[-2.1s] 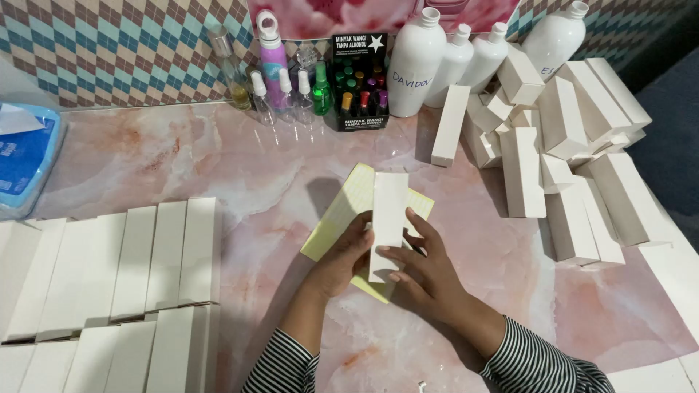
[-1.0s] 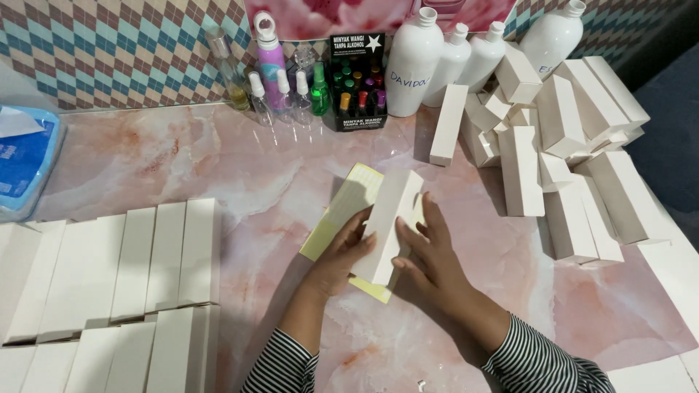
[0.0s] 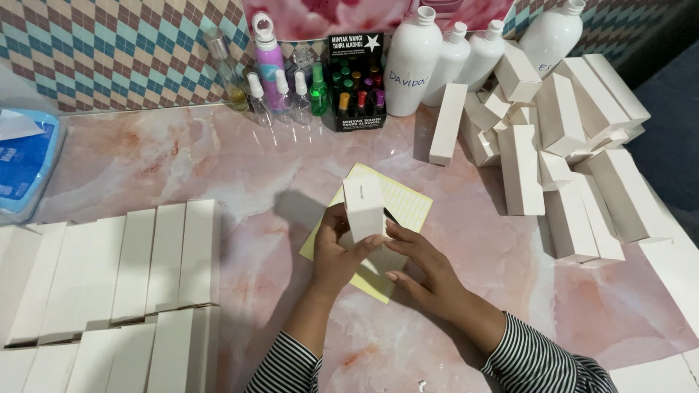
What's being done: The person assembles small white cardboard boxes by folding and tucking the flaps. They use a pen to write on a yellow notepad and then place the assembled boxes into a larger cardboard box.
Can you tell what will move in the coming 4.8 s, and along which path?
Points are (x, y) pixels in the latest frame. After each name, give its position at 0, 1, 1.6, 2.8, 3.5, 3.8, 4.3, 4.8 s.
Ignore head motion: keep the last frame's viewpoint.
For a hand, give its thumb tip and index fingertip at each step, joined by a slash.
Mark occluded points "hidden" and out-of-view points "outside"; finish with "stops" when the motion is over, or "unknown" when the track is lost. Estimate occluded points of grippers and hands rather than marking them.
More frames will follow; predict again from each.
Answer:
small white cardboard box: (365, 213) (399, 233) (357, 206) (388, 236) (393, 243) (379, 247) (383, 249) (397, 257)
left hand: (381, 238)/(359, 211) (399, 256)/(384, 205) (357, 219)/(329, 188) (395, 268)/(394, 234) (396, 269)/(387, 216) (400, 256)/(388, 221) (390, 252)/(390, 233) (400, 253)/(405, 233)
right hand: (389, 274)/(385, 242) (405, 268)/(434, 212) (372, 300)/(359, 260) (402, 277)/(407, 221) (396, 264)/(419, 242) (393, 284)/(399, 246) (395, 284)/(395, 247) (397, 276)/(411, 239)

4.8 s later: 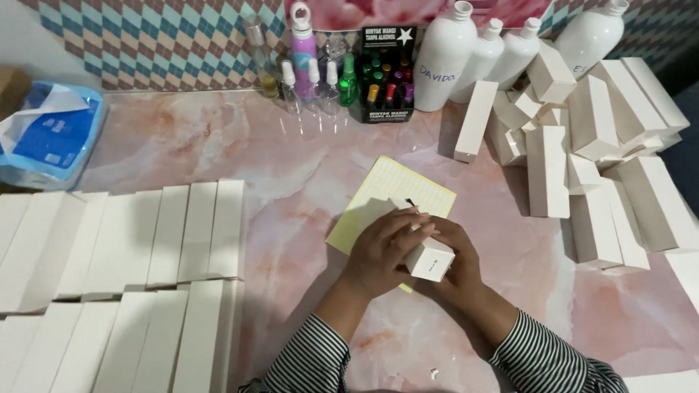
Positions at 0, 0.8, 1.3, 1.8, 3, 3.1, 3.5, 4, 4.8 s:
small white cardboard box: (421, 249) (429, 285) (260, 273) (107, 207) (79, 242) stops
left hand: (425, 245)/(432, 225) (432, 307)/(423, 280) outside/(179, 384) (92, 289)/(77, 231) (98, 280)/(57, 236) (126, 275)/(85, 232) (347, 316)/(342, 263) (439, 292)/(431, 247) (523, 273)/(534, 217)
right hand: (420, 267)/(435, 233) (425, 241)/(409, 238) (290, 210)/(298, 205) (79, 214)/(132, 165) (53, 273)/(62, 235) (100, 273)/(93, 229) (341, 291)/(343, 259) (434, 270)/(438, 244) (536, 240)/(536, 213)

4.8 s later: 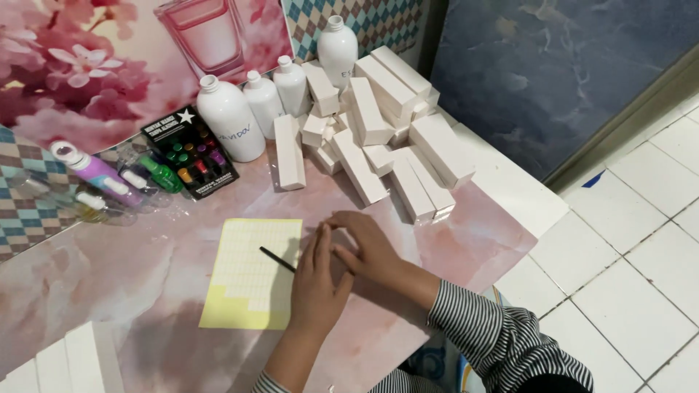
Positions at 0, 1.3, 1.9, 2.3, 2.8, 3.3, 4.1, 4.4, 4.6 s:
small white cardboard box: (441, 150) (326, 196) (190, 298) (204, 289) (199, 288) (210, 284) (230, 287) (225, 296) (223, 295)
left hand: (349, 271)/(325, 227) (332, 199)/(286, 186) (156, 286)/(143, 277) (159, 278)/(173, 261) (162, 273)/(166, 254) (175, 274)/(182, 255) (192, 277)/(183, 252) (189, 276)/(187, 257) (177, 276)/(181, 260)
right hand: (332, 246)/(328, 222) (341, 237)/(343, 221) (199, 360)/(190, 330) (202, 347)/(193, 309) (205, 326)/(193, 311) (207, 345)/(198, 323) (221, 300)/(223, 251) (220, 308)/(216, 264) (228, 304)/(219, 268)

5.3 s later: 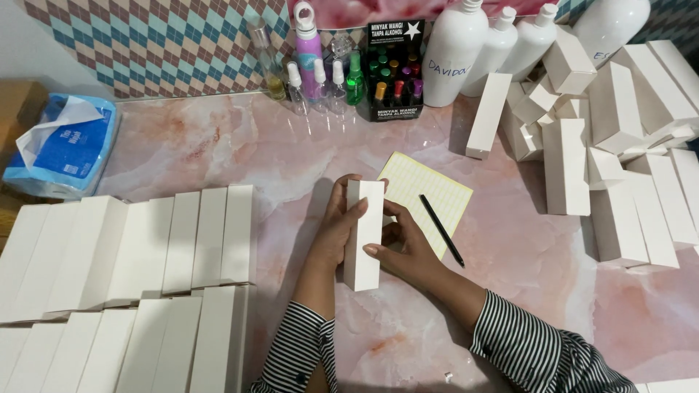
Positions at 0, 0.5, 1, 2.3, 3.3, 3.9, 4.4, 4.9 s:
small white cardboard box: (364, 234) (355, 229) (368, 238) (362, 212) (368, 248) (381, 214) (365, 202) (369, 200)
left hand: (377, 198)/(366, 176) (338, 182)/(357, 171) (359, 189)/(379, 183) (355, 180)/(351, 158) (383, 207)/(384, 192) (375, 201)/(379, 184) (361, 189)/(354, 161) (357, 182)/(355, 164)
right hand: (366, 249)/(377, 200) (368, 254)/(368, 214) (371, 254)/(385, 197) (369, 244)/(373, 212) (374, 232)/(386, 195) (392, 228)/(417, 180) (373, 246)/(364, 217) (373, 241)/(367, 212)

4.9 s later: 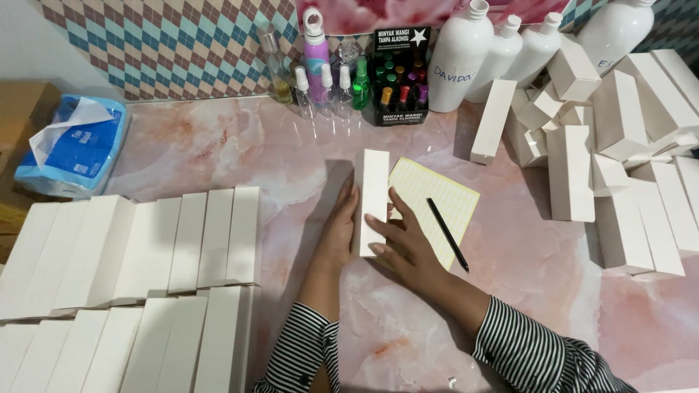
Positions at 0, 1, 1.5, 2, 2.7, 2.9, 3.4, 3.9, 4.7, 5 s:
small white cardboard box: (374, 203) (372, 205) (397, 233) (414, 192) (407, 202) (391, 197) (394, 209) (409, 229) (373, 207) (384, 225)
left hand: (362, 185)/(360, 168) (359, 188)/(380, 188) (394, 214)/(401, 219) (364, 192)/(369, 177) (379, 205)/(390, 183) (390, 225)/(392, 197) (369, 199)/(389, 195) (397, 232)/(395, 184) (352, 192)/(363, 187) (400, 242)/(398, 199)
right hand: (377, 244)/(372, 215) (366, 260)/(361, 235) (413, 218)/(442, 181) (445, 198)/(475, 198) (392, 229)/(415, 201) (385, 238)/(409, 197) (393, 231)/(408, 191) (418, 211)/(444, 173) (369, 280)/(358, 226) (398, 222)/(411, 180)

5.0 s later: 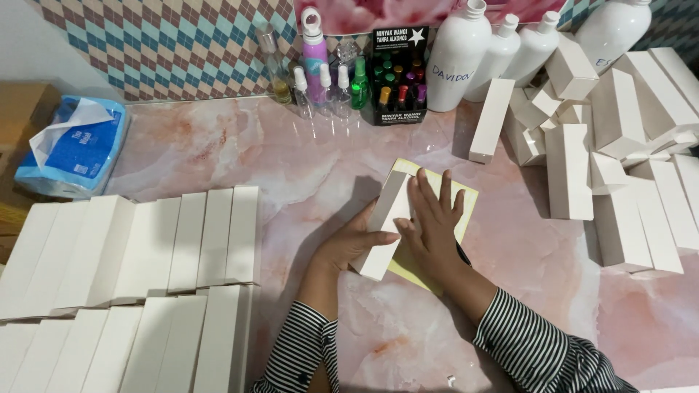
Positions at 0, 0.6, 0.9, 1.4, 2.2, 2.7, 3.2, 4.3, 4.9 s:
small white cardboard box: (384, 224) (384, 222) (370, 206) (384, 216) (393, 226) (379, 208) (374, 208) stops
left hand: (400, 241)/(398, 198) (382, 204)/(396, 198) (357, 184)/(385, 179) (378, 201)/(389, 186) (402, 222)/(402, 206) (371, 190)/(380, 182) (374, 194)/(373, 176) (364, 194)/(381, 194) (380, 192)/(389, 181)
right hand: (398, 220)/(411, 179) (389, 232)/(413, 183) (365, 265)/(356, 225) (373, 254)/(389, 202) (375, 247)/(383, 204) (396, 230)/(389, 224) (386, 235)/(383, 230) (380, 238)/(387, 198) (380, 236)/(387, 198)

